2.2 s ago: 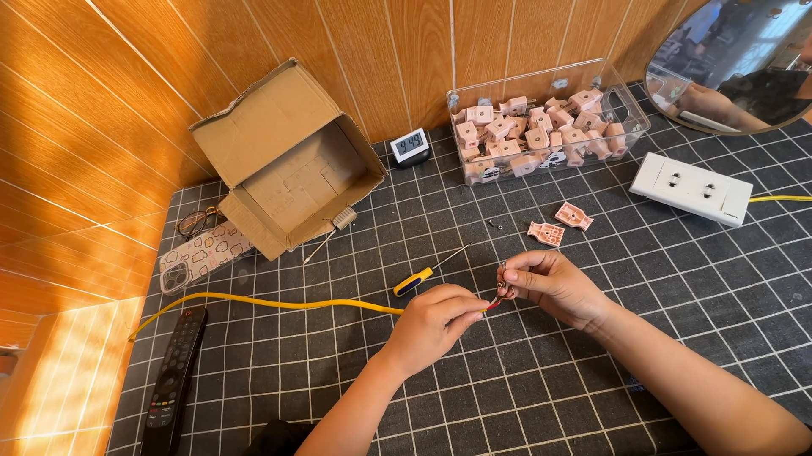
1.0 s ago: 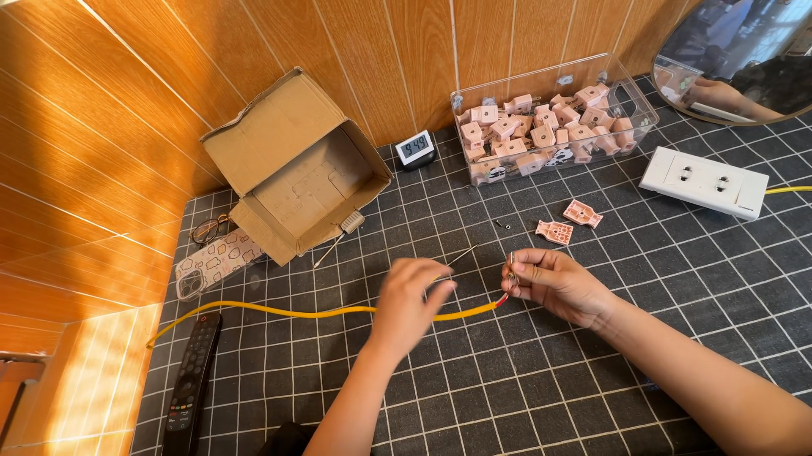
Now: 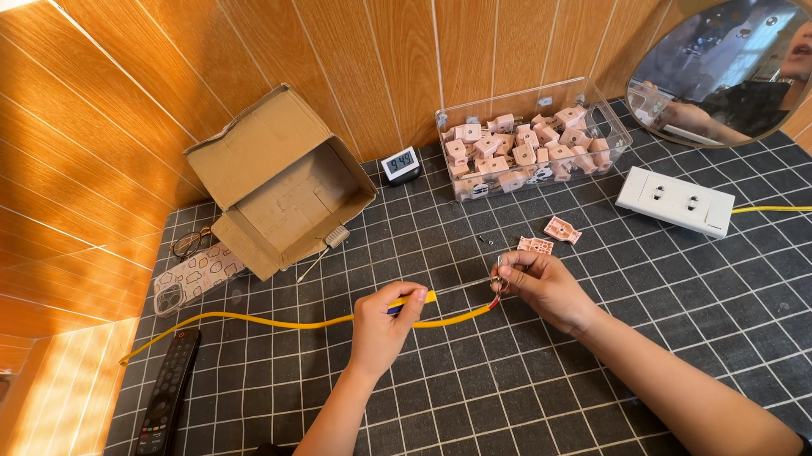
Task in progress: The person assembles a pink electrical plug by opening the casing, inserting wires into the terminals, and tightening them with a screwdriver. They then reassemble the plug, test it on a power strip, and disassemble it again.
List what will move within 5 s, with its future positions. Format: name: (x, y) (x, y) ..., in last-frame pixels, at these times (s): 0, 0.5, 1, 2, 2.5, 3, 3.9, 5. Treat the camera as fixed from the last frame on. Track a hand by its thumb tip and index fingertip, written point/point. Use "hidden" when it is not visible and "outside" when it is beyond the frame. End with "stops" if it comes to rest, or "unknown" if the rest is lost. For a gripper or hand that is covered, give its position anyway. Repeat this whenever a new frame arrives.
yellow-handled screwdriver: (429, 296) (427, 298) (429, 297) (433, 291) (436, 293) (431, 297) (406, 285) (404, 289)
left hand: (423, 288)/(430, 292) (422, 286)/(428, 297) (431, 297)/(436, 292) (426, 297)/(438, 295) (436, 299)/(444, 290) (432, 297)/(434, 283) (407, 290)/(411, 278) (463, 321)/(472, 309)
right hand: (498, 267)/(492, 267) (498, 269)/(494, 268) (500, 269)/(495, 269) (498, 268)/(495, 268) (502, 266)/(499, 266) (500, 268)/(498, 268) (501, 264)/(499, 264) (511, 284)/(513, 280)

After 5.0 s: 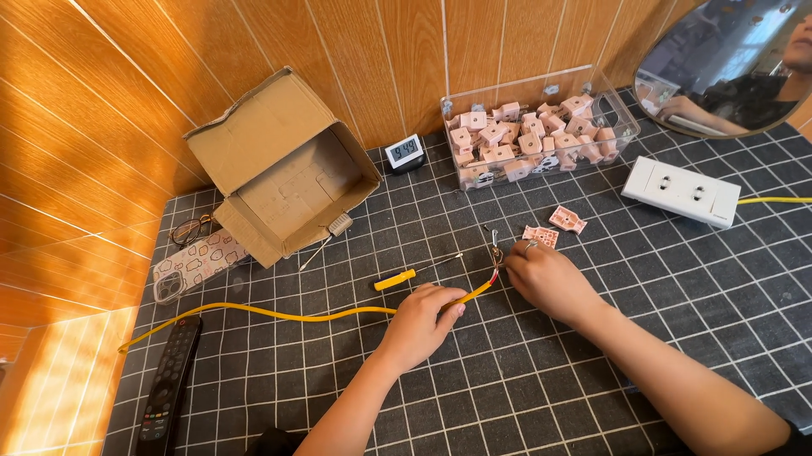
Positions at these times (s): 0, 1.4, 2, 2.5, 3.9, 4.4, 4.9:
yellow-handled screwdriver: (403, 276) (403, 276) (403, 276) (403, 276) (420, 266) (426, 273) (433, 282)
left hand: (459, 305)/(468, 294) (460, 308)/(472, 303) (455, 302)/(464, 301) (458, 303)/(463, 293) (410, 265)/(419, 263) (419, 271)/(426, 268) (432, 283)/(438, 282)
right hand: (507, 270)/(509, 266) (510, 255)/(506, 252) (506, 255)/(492, 254) (505, 257)/(500, 253) stops

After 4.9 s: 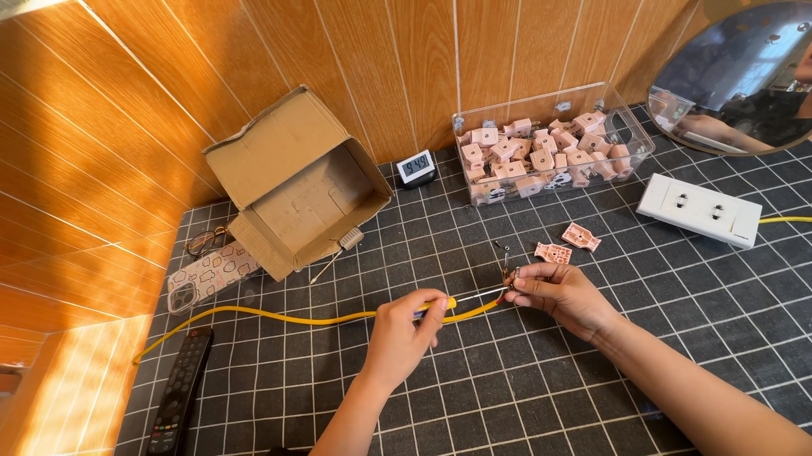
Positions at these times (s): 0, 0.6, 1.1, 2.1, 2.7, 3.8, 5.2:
yellow-handled screwdriver: (444, 303) (444, 305) (438, 303) (439, 299) (448, 304) (420, 270) (417, 272)
yellow cable with stripped ends: (318, 322) (319, 320) (315, 323) (315, 325) (317, 327) (306, 328) (308, 336)
pink plug casing half with ribbed interior: (553, 253) (553, 253) (553, 253) (553, 253) (553, 253) (553, 253) (530, 277)
left hand: (444, 304)/(449, 303) (439, 300)/(445, 295) (430, 296)/(436, 298) (441, 301)/(445, 291) (455, 313)/(457, 300) (428, 299)/(427, 291) (463, 319)/(468, 318)
right hand: (519, 284)/(515, 276) (519, 285)/(514, 278) (511, 288)/(508, 282) (516, 284)/(511, 278) (522, 284)/(517, 278) (499, 291)/(496, 288) (535, 298)/(531, 268)

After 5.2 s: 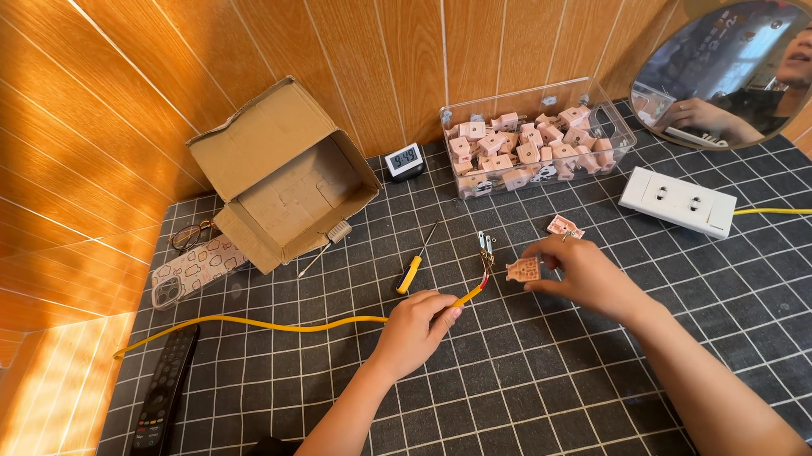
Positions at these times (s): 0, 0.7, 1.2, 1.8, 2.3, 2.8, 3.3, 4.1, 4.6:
yellow cable with stripped ends: (304, 329) (306, 332) (310, 335) (309, 345) (311, 348) (311, 342) (313, 363) (316, 360) (312, 333)
pink plug casing half with ribbed interior: (524, 270) (490, 313) (511, 256) (500, 269) (506, 269) (492, 289) (479, 322) (480, 321) (501, 277)
left hand: (459, 311)/(463, 310) (462, 314)/(464, 317) (460, 315)/(474, 292) (461, 314)/(472, 294) (468, 321)/(480, 301) (475, 316)/(475, 311) (465, 295)/(469, 299) (476, 306)/(475, 288) (476, 318)/(484, 289)
right hand: (528, 291)/(524, 261) (494, 331)/(481, 307) (509, 268)/(493, 256) (496, 288)/(480, 262) (505, 267)/(486, 263) (491, 285)/(473, 280) (467, 306)/(449, 316) (464, 313)/(453, 323) (496, 273)/(479, 273)

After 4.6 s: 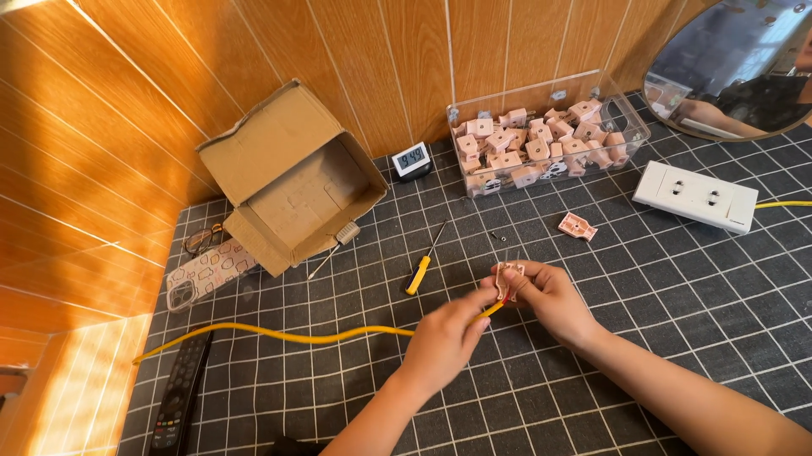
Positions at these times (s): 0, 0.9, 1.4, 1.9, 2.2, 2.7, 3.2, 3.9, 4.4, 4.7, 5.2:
yellow cable with stripped ends: (320, 339) (299, 345) (307, 349) (313, 344) (316, 347) (317, 348) (312, 341) (312, 349) (314, 351) (316, 345) (311, 343)
pink plug casing half with ribbed interior: (510, 280) hidden hidden (497, 290) (509, 298) (506, 297) (507, 288) (487, 306) (490, 299) (497, 291) (494, 292)
pink plug casing cover half: (577, 228) (571, 233) (559, 243) (476, 283) (503, 294) (501, 294) (503, 286) (486, 304) (489, 296) (496, 289) (493, 290)
small dark screw: (495, 236) (495, 236) (495, 236) (495, 236) (495, 236) (495, 236) (495, 236) hidden hidden hidden (475, 306)
left hand: (485, 322)/(493, 293) (562, 244)/(553, 240) (561, 257)/(562, 232) (486, 304)/(465, 288) (505, 315)/(504, 286) (496, 313)/(502, 289) (495, 312)/(503, 288) (466, 275)/(484, 257) (451, 292)/(453, 281) (450, 296)/(447, 285) (472, 307)/(470, 303)
right hand: (505, 276)/(487, 276) (494, 302)/(492, 280) (488, 296)/(488, 288) (481, 282)/(472, 292) (498, 286)/(482, 290) (503, 303)/(484, 280) (493, 298)/(484, 274) (475, 313)/(464, 298) (479, 306)/(471, 295) (487, 298)/(480, 288) (482, 307)/(479, 290)

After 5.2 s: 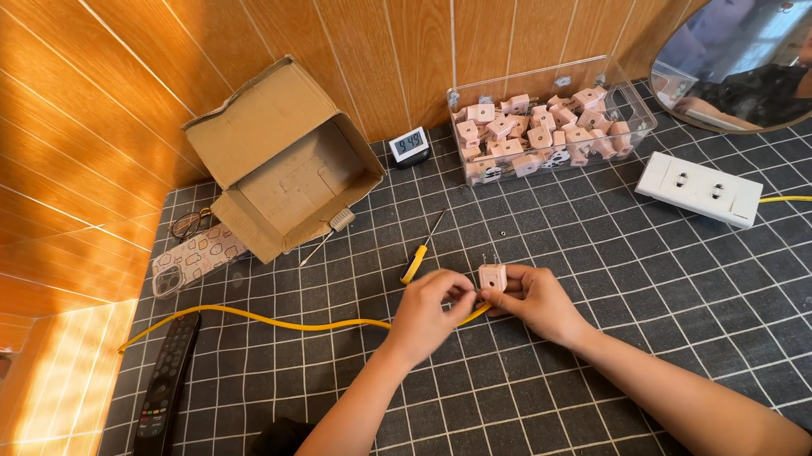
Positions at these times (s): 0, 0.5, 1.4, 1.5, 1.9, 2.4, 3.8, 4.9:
pink plug casing half with ribbed interior: (492, 280) (486, 287) (467, 281) (471, 284) (478, 291) (478, 290) (479, 289) (470, 279)
pink plug casing cover half: (492, 277) (483, 285) (467, 281) (471, 284) (478, 289) (478, 289) (479, 286) (470, 277)
left hand: (471, 294)/(469, 290) (481, 300)/(479, 293) (474, 287)/(469, 272) (477, 289)/(473, 275) (483, 293)/(480, 281) (483, 294)/(481, 280) (483, 293)/(479, 278) (475, 287)/(471, 267)
right hand: (480, 294)/(477, 277) (476, 304)/(474, 278) (489, 282)/(485, 242) (496, 267)/(494, 231) (499, 265)/(498, 232) (498, 264)/(493, 246) (526, 238)/(531, 239) (470, 301)/(465, 283)

